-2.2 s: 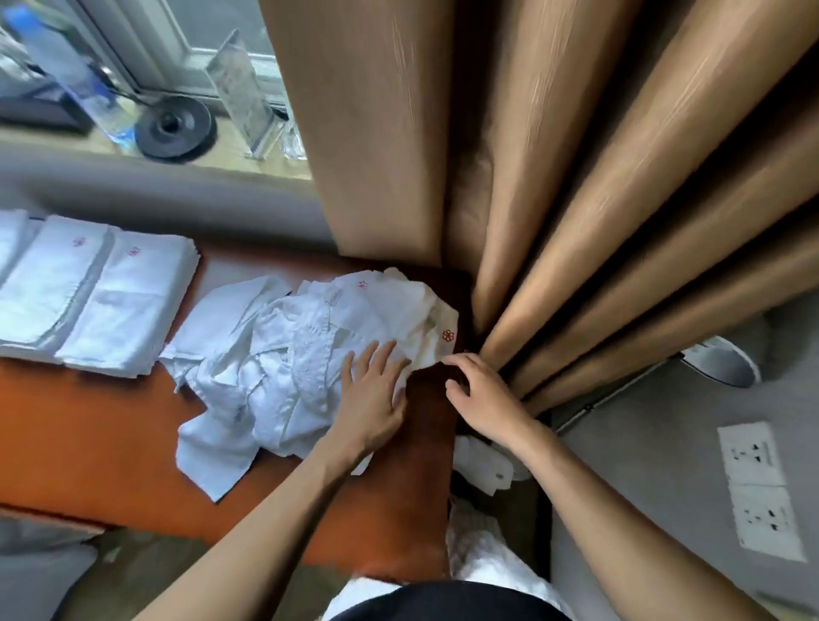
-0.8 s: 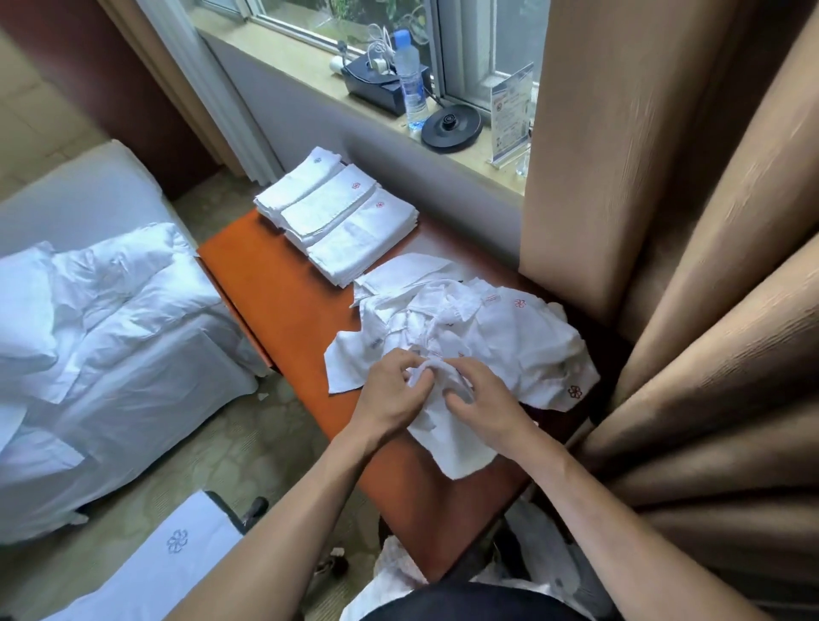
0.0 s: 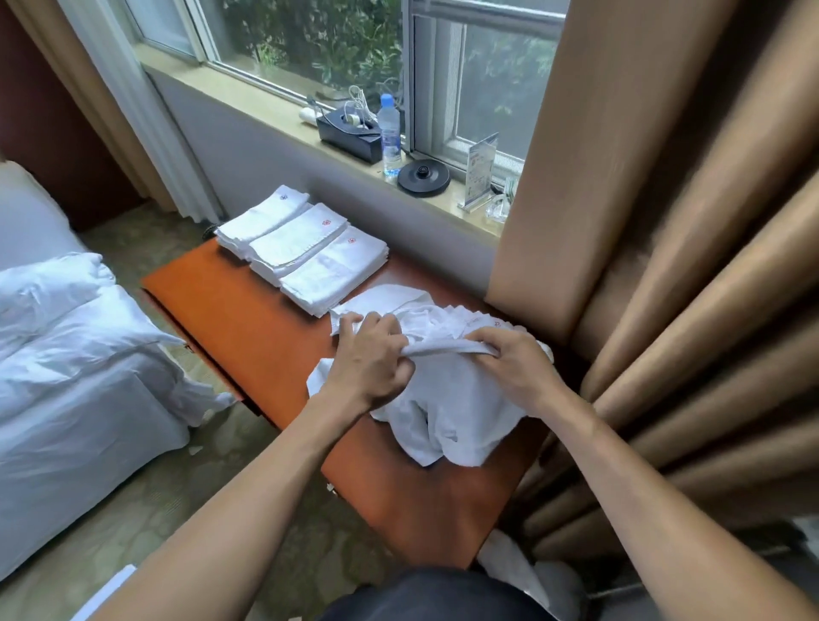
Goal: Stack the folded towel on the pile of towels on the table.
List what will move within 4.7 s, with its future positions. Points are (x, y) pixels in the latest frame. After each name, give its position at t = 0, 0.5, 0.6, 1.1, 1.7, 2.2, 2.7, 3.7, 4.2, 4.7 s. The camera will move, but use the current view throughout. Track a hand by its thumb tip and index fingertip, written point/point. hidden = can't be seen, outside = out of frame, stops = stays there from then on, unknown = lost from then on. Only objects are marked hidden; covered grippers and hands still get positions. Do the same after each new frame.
white hand towel with red flower logo: (450, 397) (436, 391) (435, 396) (406, 447) (372, 458) (373, 473) (378, 466) (437, 410) (442, 435) (405, 425)
left hand: (403, 355)/(399, 353) (377, 338)/(368, 340) (375, 343)/(365, 342) (391, 382)/(367, 389) (380, 436)/(384, 408) (366, 422)/(373, 419) (384, 416)/(390, 413) (396, 347)/(416, 338) (463, 390)/(449, 361) (373, 377)/(378, 391)
right hand: (464, 349)/(462, 355) (491, 349)/(501, 362) (491, 351)/(506, 375) (449, 391)/(448, 396) (399, 428)/(392, 409) (387, 420)/(379, 425) (395, 407)/(396, 418) (464, 376)/(470, 381) (441, 347)/(445, 354) (402, 379)/(382, 357)

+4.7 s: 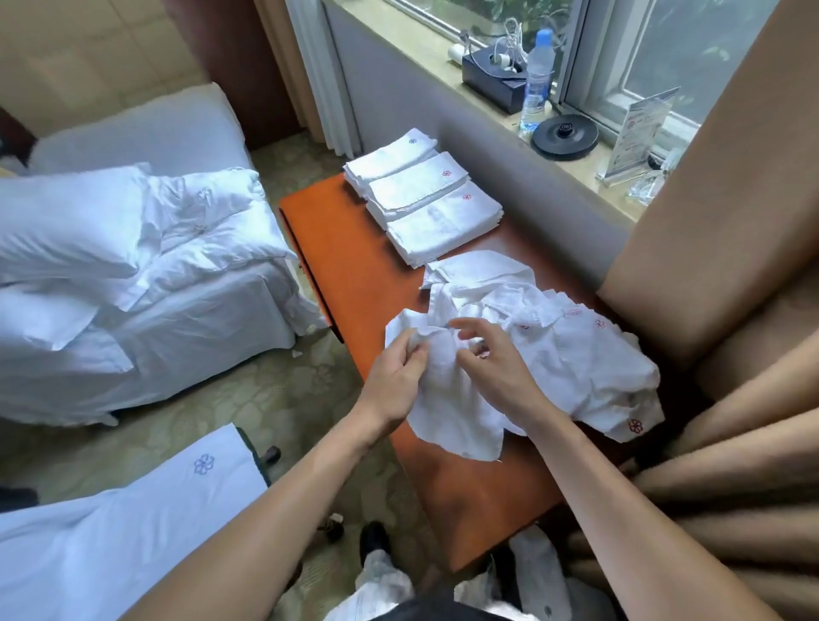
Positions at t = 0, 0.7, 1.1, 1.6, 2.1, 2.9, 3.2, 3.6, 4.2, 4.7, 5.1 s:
white hand towel with red flower logo: (448, 399) (325, 380) (312, 351) (289, 311) (248, 277) (232, 187) (246, 178) (249, 153) (268, 150) (315, 137) (330, 134)
left hand: (428, 343)/(431, 358) (314, 359)/(315, 352) (290, 345)/(277, 355) (280, 293)/(290, 297) (219, 272)/(219, 276) (221, 175)/(220, 161) (218, 156)/(217, 156) (238, 144)/(239, 141) (269, 123)/(281, 102) (310, 116)/(310, 109) (327, 109)/(330, 105)
right hand: (459, 353)/(445, 326) (317, 336)/(324, 342) (321, 322)/(316, 319) (299, 303)/(299, 294) (260, 258)/(262, 259) (230, 182)/(227, 175) (245, 153)/(237, 152) (250, 126)/(252, 115) (283, 120)/(274, 112) (322, 111)/(317, 111) (338, 107)/(339, 111)

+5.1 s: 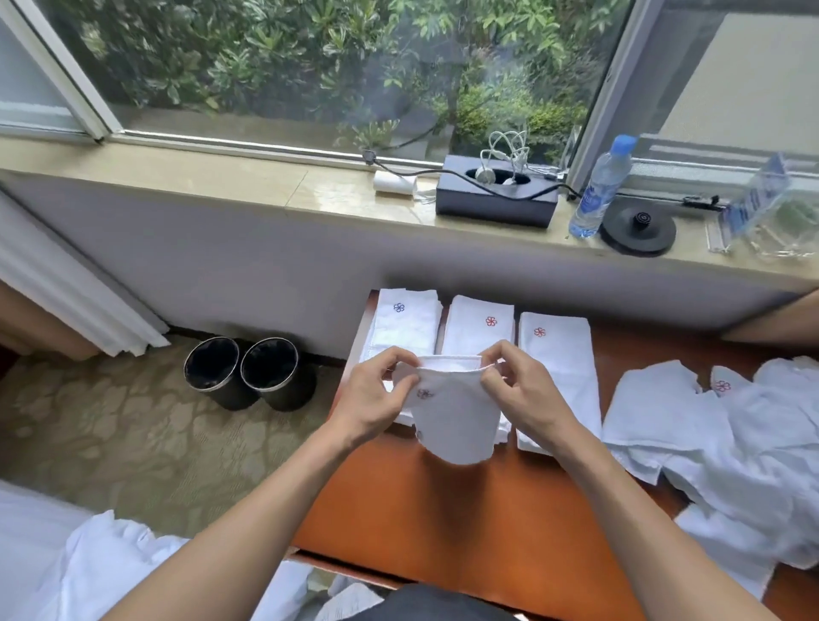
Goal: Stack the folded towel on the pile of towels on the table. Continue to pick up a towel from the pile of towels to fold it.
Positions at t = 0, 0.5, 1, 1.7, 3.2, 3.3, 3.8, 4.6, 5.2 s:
white hand towel with red flower logo: (454, 410) (441, 404) (468, 365) (470, 373) (474, 366) (473, 368) (471, 360) stops
left hand: (417, 377)/(420, 368) (412, 346)/(412, 349) (449, 296)/(450, 299) (455, 293)/(453, 294) (449, 382)/(440, 357) (453, 361)/(448, 338) (457, 338)/(465, 306) (430, 451)/(437, 431) (490, 561)/(514, 537)
right hand: (486, 373)/(482, 375) (491, 370)/(489, 375) (533, 318)/(532, 317) (505, 319)/(500, 308) (495, 397)/(490, 381) (497, 380)/(491, 365) (497, 350)/(500, 325) (493, 460)/(490, 439) (539, 616)/(553, 588)

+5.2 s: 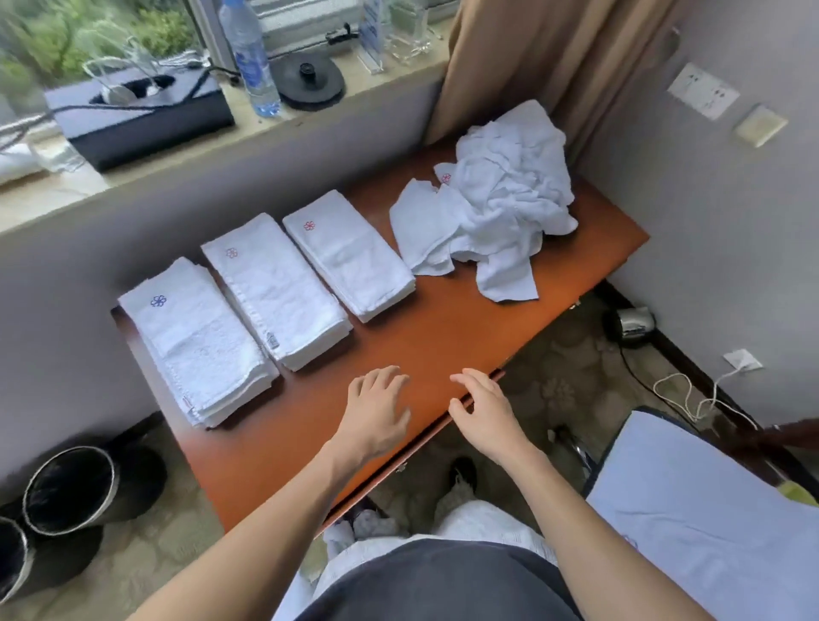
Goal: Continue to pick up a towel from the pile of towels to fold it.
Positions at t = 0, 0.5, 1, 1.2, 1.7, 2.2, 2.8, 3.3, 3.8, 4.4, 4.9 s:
white hand towel with red flower logo: hidden hidden hidden hidden hidden hidden hidden (561, 146) (559, 152) (633, 103) (707, 87)
left hand: (406, 401)/(409, 373) (586, 399)/(587, 377) (662, 349)/(663, 332) (676, 311)/(678, 298) (706, 240)/(709, 231) (692, 191)/(689, 180) (626, 173)/(614, 162) (565, 165)/(552, 155) (566, 163)/(547, 155) (620, 107)/(595, 76) (679, 80)/(680, 52)
right hand: (455, 399)/(451, 377) (633, 425)/(627, 402) (715, 377)/(707, 360) (724, 337)/(715, 323) (744, 264)/(736, 256) (725, 195)/(713, 187) (656, 153)/(638, 149) (573, 145)/(553, 142) (561, 138)/(540, 137) (635, 93)/(640, 85) (707, 39)/(702, 35)

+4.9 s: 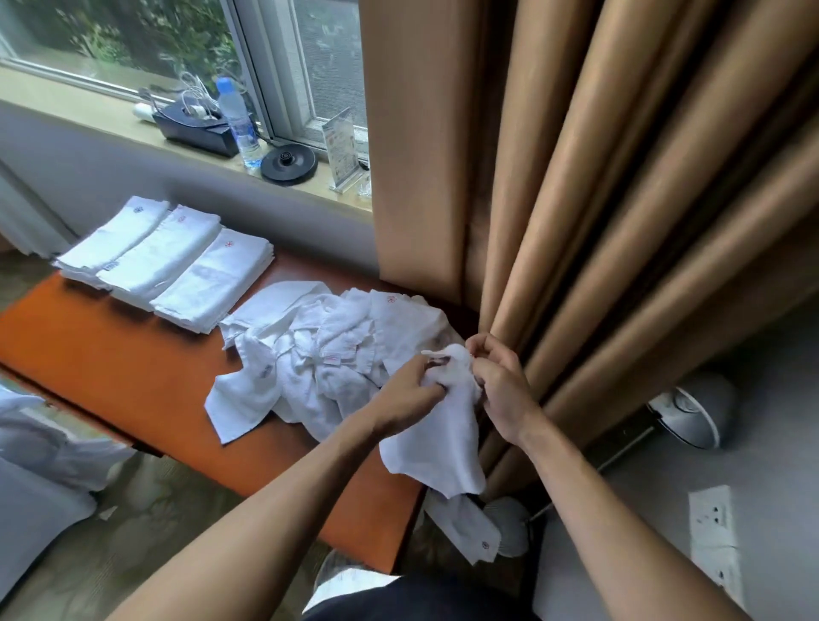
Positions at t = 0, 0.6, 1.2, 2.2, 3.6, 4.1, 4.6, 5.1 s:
white hand towel with red flower logo: (442, 429) (455, 472) (458, 427) (413, 447) (444, 456) (434, 451) (461, 449) (472, 463)
left hand: (437, 391)/(463, 362) (459, 454)/(440, 442) (418, 430)/(406, 425) (403, 392)/(392, 400) (418, 421)/(418, 401) (409, 404)/(421, 398) (420, 423)/(421, 423) (432, 438)/(432, 433)
right hand: (469, 371)/(469, 360) (465, 385)/(461, 391) (489, 376)/(479, 382) (421, 436)/(424, 436) (466, 420)/(476, 398) (462, 425)/(464, 407) (470, 422)/(471, 417) (482, 426)/(477, 420)

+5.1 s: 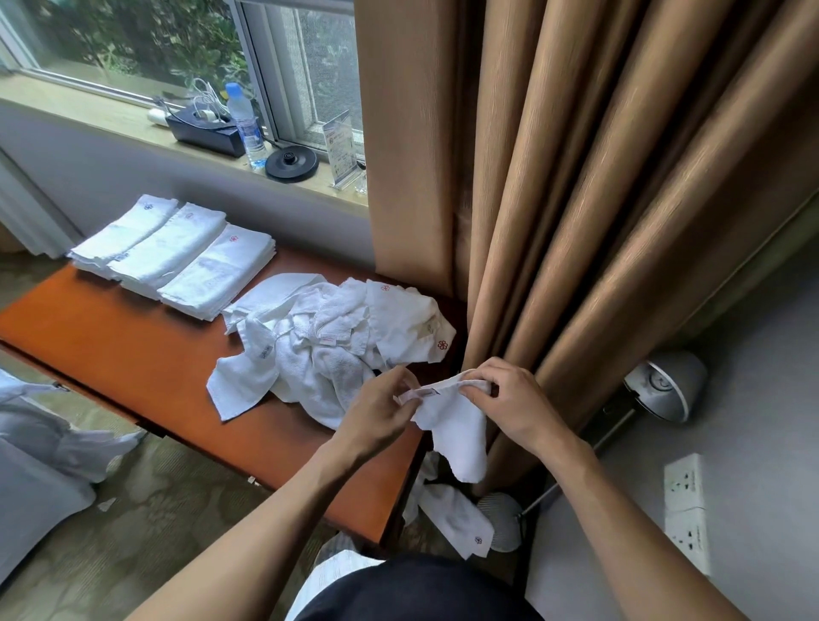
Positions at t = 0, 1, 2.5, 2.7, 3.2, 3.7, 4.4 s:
white hand towel with red flower logo: (453, 420) (454, 429) (443, 411) (444, 412) (429, 413) (423, 409) (240, 429)
left hand: (417, 398)/(417, 393) (440, 397)/(445, 392) (402, 392)/(407, 387) (404, 388)/(404, 387) (409, 373)/(395, 359) (395, 368)/(412, 364) (203, 390)/(217, 382)
right hand: (462, 385)/(458, 380) (450, 393)/(444, 384) (468, 380)/(472, 387) (470, 379)/(474, 385) (442, 368)/(440, 365) (439, 355)/(427, 347) (266, 378)/(259, 375)

